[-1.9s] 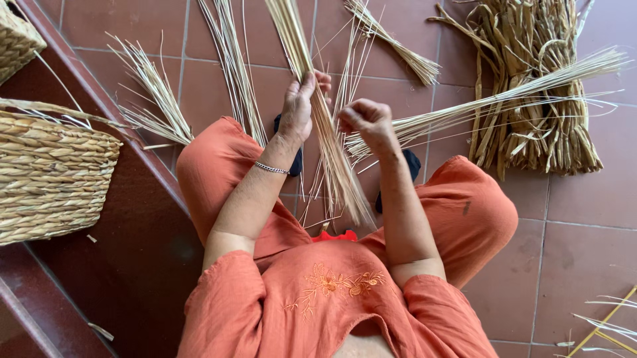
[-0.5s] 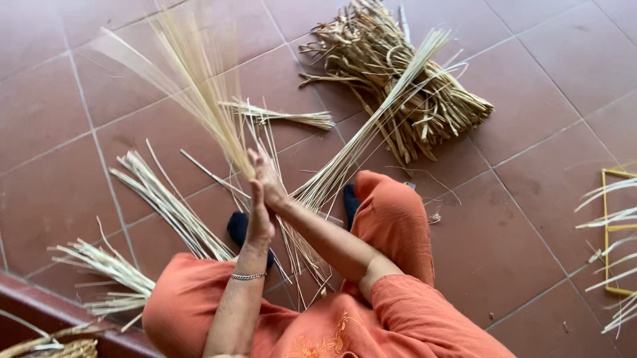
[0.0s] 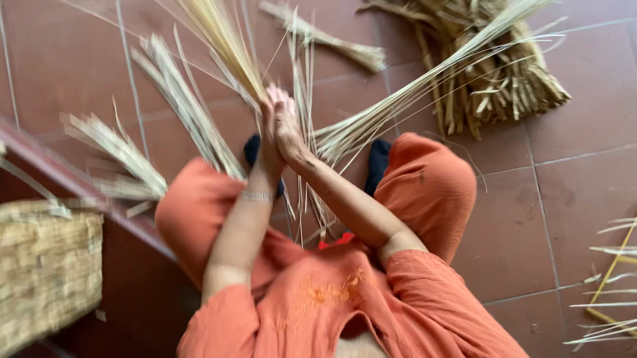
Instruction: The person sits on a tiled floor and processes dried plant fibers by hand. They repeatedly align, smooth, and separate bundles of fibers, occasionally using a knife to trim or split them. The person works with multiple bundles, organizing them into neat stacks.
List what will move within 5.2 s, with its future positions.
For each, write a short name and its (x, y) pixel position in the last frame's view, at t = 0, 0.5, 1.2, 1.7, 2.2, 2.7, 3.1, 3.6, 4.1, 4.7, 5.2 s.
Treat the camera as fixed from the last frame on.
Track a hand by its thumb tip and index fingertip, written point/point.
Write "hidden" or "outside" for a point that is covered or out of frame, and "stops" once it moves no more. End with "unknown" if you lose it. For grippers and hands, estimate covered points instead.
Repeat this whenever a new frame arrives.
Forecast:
long bundle of pale fiber strips: (234, 55) (236, 78) (234, 85) (187, 95) (210, 95) (213, 80) (213, 90) (206, 97) (200, 104) (214, 99) (170, 98)
left hand: (269, 106)/(286, 93) (256, 110)/(288, 93) (263, 100)/(271, 85) (190, 77)/(229, 78) (242, 87)/(262, 75) (252, 97)/(270, 83) (250, 100)/(265, 95) (247, 110)/(255, 94) (221, 87)/(250, 91) (238, 90)/(258, 80) (247, 110)/(265, 90)
right hand: (286, 96)/(274, 81) (274, 99)/(271, 80) (279, 92)/(270, 72) (269, 119)/(270, 88) (272, 107)/(270, 85) (267, 91)/(260, 82) (266, 102)/(259, 94) (259, 112)/(248, 93) (280, 114)/(280, 99) (273, 101)/(280, 82) (262, 105)/(260, 92)

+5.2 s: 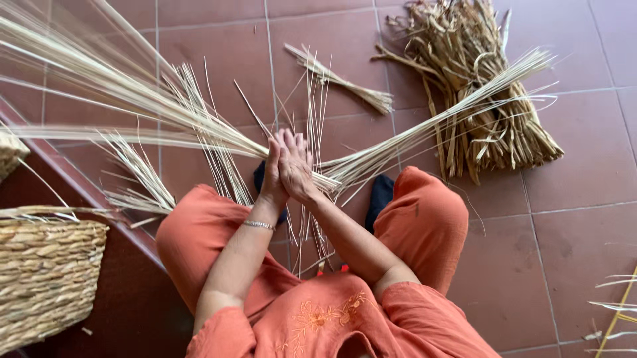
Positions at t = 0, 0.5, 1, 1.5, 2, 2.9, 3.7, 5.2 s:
long bundle of pale fiber strips: (199, 129) (188, 114) (193, 96) (201, 91) (165, 112) (346, 86) (227, 128) (274, 131)
left hand: (269, 147)/(284, 129) (262, 146)/(278, 137) (280, 153)/(294, 141) (282, 146)/(305, 140) (216, 118)/(236, 125) (316, 182)/(322, 196) (136, 98)/(156, 84) (212, 117)/(234, 90)
right hand: (280, 143)/(279, 130) (274, 146)/(272, 131) (285, 144)/(284, 128) (290, 142)/(300, 123) (327, 130)/(299, 138) (343, 102)/(347, 94) (277, 133)/(275, 118) (213, 105)/(210, 81)

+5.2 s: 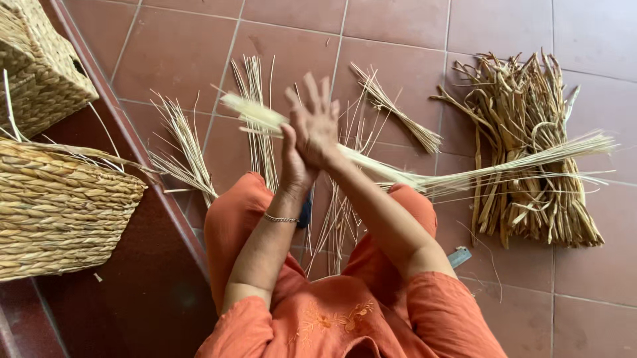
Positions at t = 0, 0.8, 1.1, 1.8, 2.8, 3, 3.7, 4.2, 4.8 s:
long bundle of pale fiber strips: (333, 151) (340, 155) (339, 158) (348, 155) (313, 145) (302, 130) (284, 150) (297, 153) (303, 123)
left hand: (285, 125)/(307, 104) (272, 135)/(299, 113) (263, 137)/(288, 119) (259, 127)/(297, 130) (263, 128)/(293, 104) (274, 135)/(308, 116) (262, 139)/(289, 120) (271, 137)/(296, 118) (258, 127)/(279, 100)
right hand: (286, 113)/(288, 89) (290, 117)/(288, 96) (279, 125)/(277, 104) (310, 107)/(308, 89) (284, 150)/(282, 118) (296, 129)/(299, 105) (273, 150)/(271, 124) (279, 146)/(273, 127) (317, 140)/(326, 136)

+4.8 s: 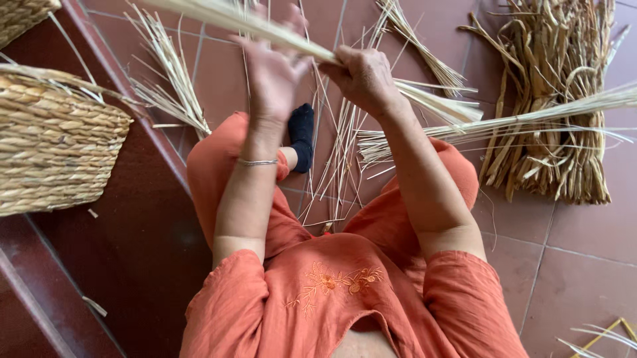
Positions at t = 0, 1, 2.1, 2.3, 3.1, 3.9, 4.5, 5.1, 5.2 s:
long bundle of pale fiber strips: (304, 46) (212, 64) (237, 72) (231, 67) (196, 37) (228, 67) (244, 79) (286, 39) (282, 41)
left hand: (247, 46)/(274, 10) (270, 61)/(312, 35) (285, 56)/(327, 44) (263, 41)/(304, 44) (273, 33)/(305, 23) (284, 67)/(326, 50) (290, 64)/(324, 49) (300, 53)/(322, 34) (315, 61)/(333, 40)
right hand: (320, 69)/(331, 64) (285, 70)/(285, 33) (303, 50)/(310, 6) (302, 87)/(319, 17) (307, 86)/(316, 58) (312, 61)/(312, 35) (304, 60)/(318, 18) (328, 83)/(334, 88) (321, 86)/(325, 107)

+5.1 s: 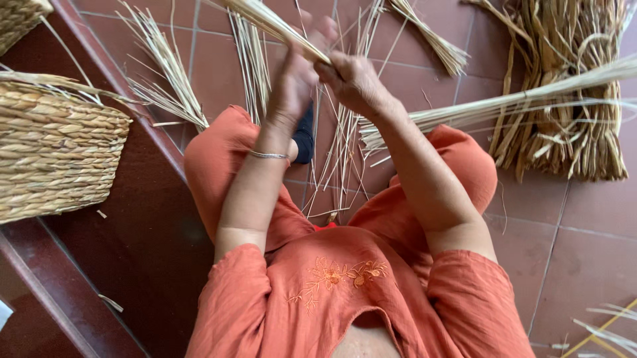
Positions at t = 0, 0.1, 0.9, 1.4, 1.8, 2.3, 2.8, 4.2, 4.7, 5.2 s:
long bundle of pale fiber strips: (269, 22) (265, 24) (227, 29) (219, 26) (208, 41) (194, 47) (243, 5) (172, 21) (223, 15) (317, 10)
left hand: (284, 36)/(307, 13) (300, 43)/(319, 20) (311, 48)/(345, 33) (286, 53)/(328, 40) (291, 55)/(329, 37) (292, 38)/(333, 38) (319, 39)/(333, 13) (302, 39)/(352, 38) (330, 44)/(352, 65) outside
right hand: (317, 66)/(324, 72) (310, 70)/(316, 92) (325, 40)/(337, 8) (309, 53)/(319, 25) (311, 56)/(315, 28) (368, 21)/(355, 1) (334, 60)/(331, 76) (324, 53)/(318, 46) (333, 59)/(337, 63) (352, 59)/(345, 65)

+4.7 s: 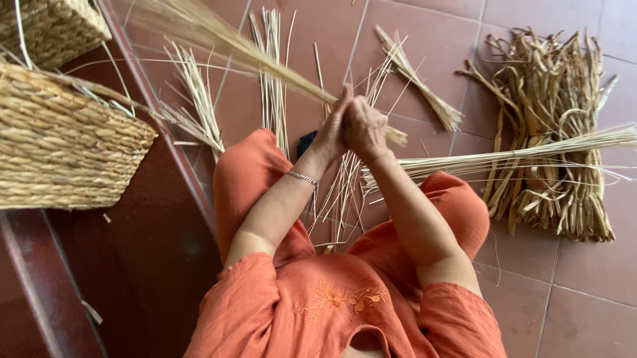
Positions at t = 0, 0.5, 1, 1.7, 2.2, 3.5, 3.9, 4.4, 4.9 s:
long bundle of pale fiber strips: (259, 62) (336, 67) (389, 57) (371, 80) (370, 72) (342, 85) (330, 72) (312, 67) (290, 61)
loose bunch of thin pale fiber strips: (273, 89) (273, 89) (273, 89) (269, 94) (267, 90) (336, 55) (325, 37) (304, 28) (276, 15)
left hand: (344, 93)/(361, 113) (316, 54)/(304, 51) (254, 104)/(251, 104) (294, 146)/(269, 140) (282, 138)/(278, 141) (351, 102)/(360, 107) (341, 68)/(347, 75) unknown
right hand: (345, 106)/(348, 110) (361, 108)/(355, 112) (388, 81)/(390, 85) (379, 114)/(374, 118) (372, 112)/(368, 116) (337, 118)/(341, 119) (337, 124)/(335, 127) (325, 110)/(326, 100) (333, 104)/(330, 104)

